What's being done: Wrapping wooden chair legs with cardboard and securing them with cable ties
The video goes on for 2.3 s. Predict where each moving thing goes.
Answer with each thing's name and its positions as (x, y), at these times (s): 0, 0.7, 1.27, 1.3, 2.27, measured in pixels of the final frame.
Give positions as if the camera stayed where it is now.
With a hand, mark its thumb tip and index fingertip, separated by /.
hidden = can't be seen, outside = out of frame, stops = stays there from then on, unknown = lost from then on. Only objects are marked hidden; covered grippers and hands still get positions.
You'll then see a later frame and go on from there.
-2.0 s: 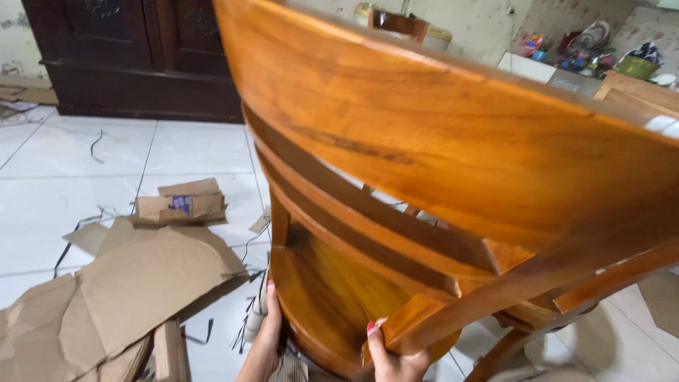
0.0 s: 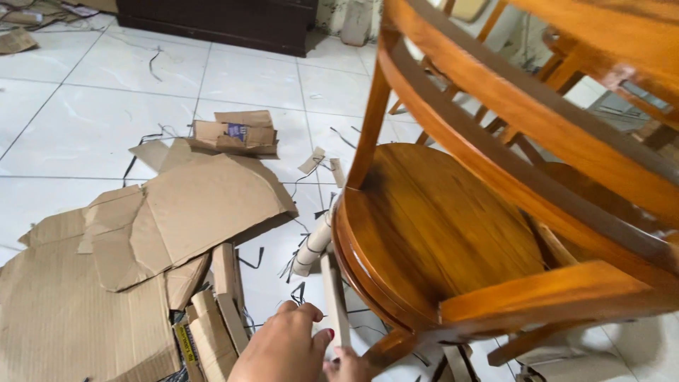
cardboard leg sleeve: (335, 308) outside (399, 369) (399, 368) (433, 380)
left hand: (325, 333)/(314, 323) outside/(407, 369) (381, 346)/(376, 331) (381, 347)/(374, 329) (410, 361)/(427, 371)
right hand: (335, 363)/(339, 352) (426, 371)/(420, 352) (445, 365)/(447, 359) (443, 364)/(447, 357) outside

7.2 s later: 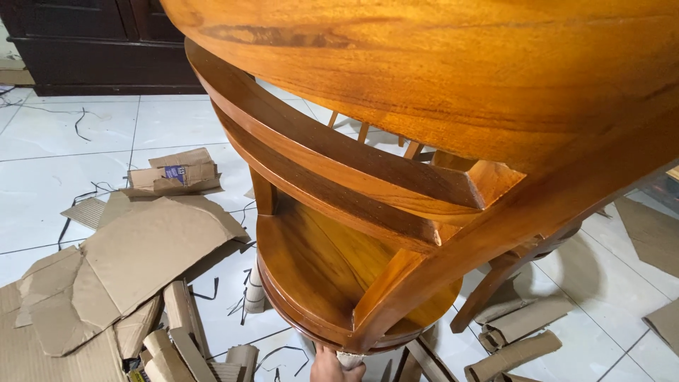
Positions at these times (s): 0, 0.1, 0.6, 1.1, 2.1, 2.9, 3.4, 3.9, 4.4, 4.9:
dark plastic tie strip: hidden hidden hidden hidden (361, 368) outside outside outside outside (339, 365)
left hand: (359, 369)/(336, 340) (357, 369)/(347, 341) (358, 365)/(344, 335) (335, 375)/(333, 357) (352, 375)/outside (363, 378)/outside outside outside (333, 373)/(343, 375) (322, 348)/(331, 354)

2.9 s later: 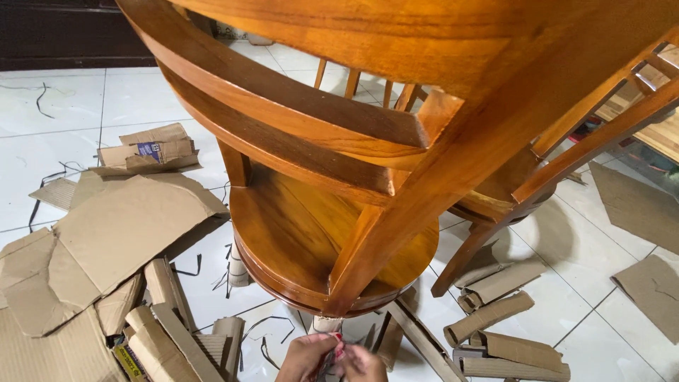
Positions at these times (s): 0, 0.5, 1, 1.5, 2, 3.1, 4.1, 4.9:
dark plastic tie strip: (335, 346) (331, 348) (336, 347) (321, 348) (313, 331) (329, 340) stops
left hand: (335, 340)/(336, 346) (332, 356)/(331, 361) (336, 359)/(335, 365) (306, 338)/(316, 339) (297, 316)/(305, 321) (322, 336)/(321, 341) stops
right hand: (343, 362)/(340, 351) (332, 348)/(336, 347) (342, 348)/(334, 350) (333, 363)/(346, 374) (327, 375)/(323, 379) (342, 351)/(335, 358) (332, 338)/(327, 344) (332, 338)/(327, 337)

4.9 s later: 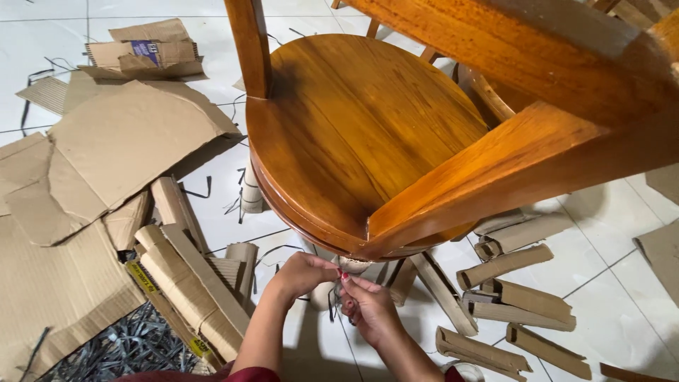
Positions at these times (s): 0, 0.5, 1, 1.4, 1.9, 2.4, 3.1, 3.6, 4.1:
left hand: (335, 276)/(335, 277) (336, 272)/(329, 282) (336, 270)/(322, 286) (337, 277)/(320, 283) (335, 275)/(341, 268) (333, 278)/(338, 271) (319, 274)/(326, 272) (329, 261)/(332, 257) (335, 262)/(336, 261)

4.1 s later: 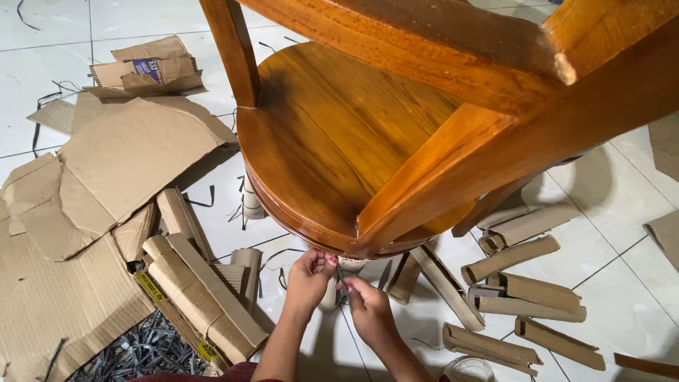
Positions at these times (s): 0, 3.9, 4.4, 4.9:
long grey plastic tie strip: hidden (151, 352) (1, 372) (321, 262)
left hand: (333, 264)/(334, 263) outside outside (290, 294)/(301, 324)

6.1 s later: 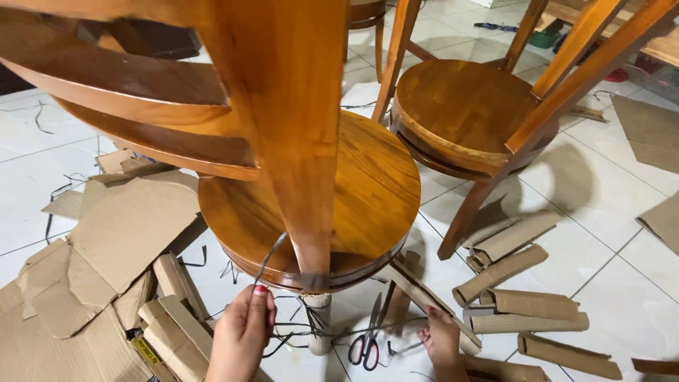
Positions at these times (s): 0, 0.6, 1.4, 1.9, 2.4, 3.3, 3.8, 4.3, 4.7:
long grey plastic tie strip: (318, 335) (333, 346) (359, 351) (339, 341) (318, 330) (315, 315) (313, 312) (305, 308) (315, 325)
left hand: (259, 291)/(273, 312) (320, 328)/(323, 349) unknown
right hand: (433, 311)/(427, 308) (449, 342)/(449, 342) (371, 312)/(369, 307) (346, 299)/(348, 287) (340, 317)/(333, 312) (318, 312)/(318, 301) (314, 305)/(315, 294) (329, 309)/(328, 302) (329, 328)/(328, 325)

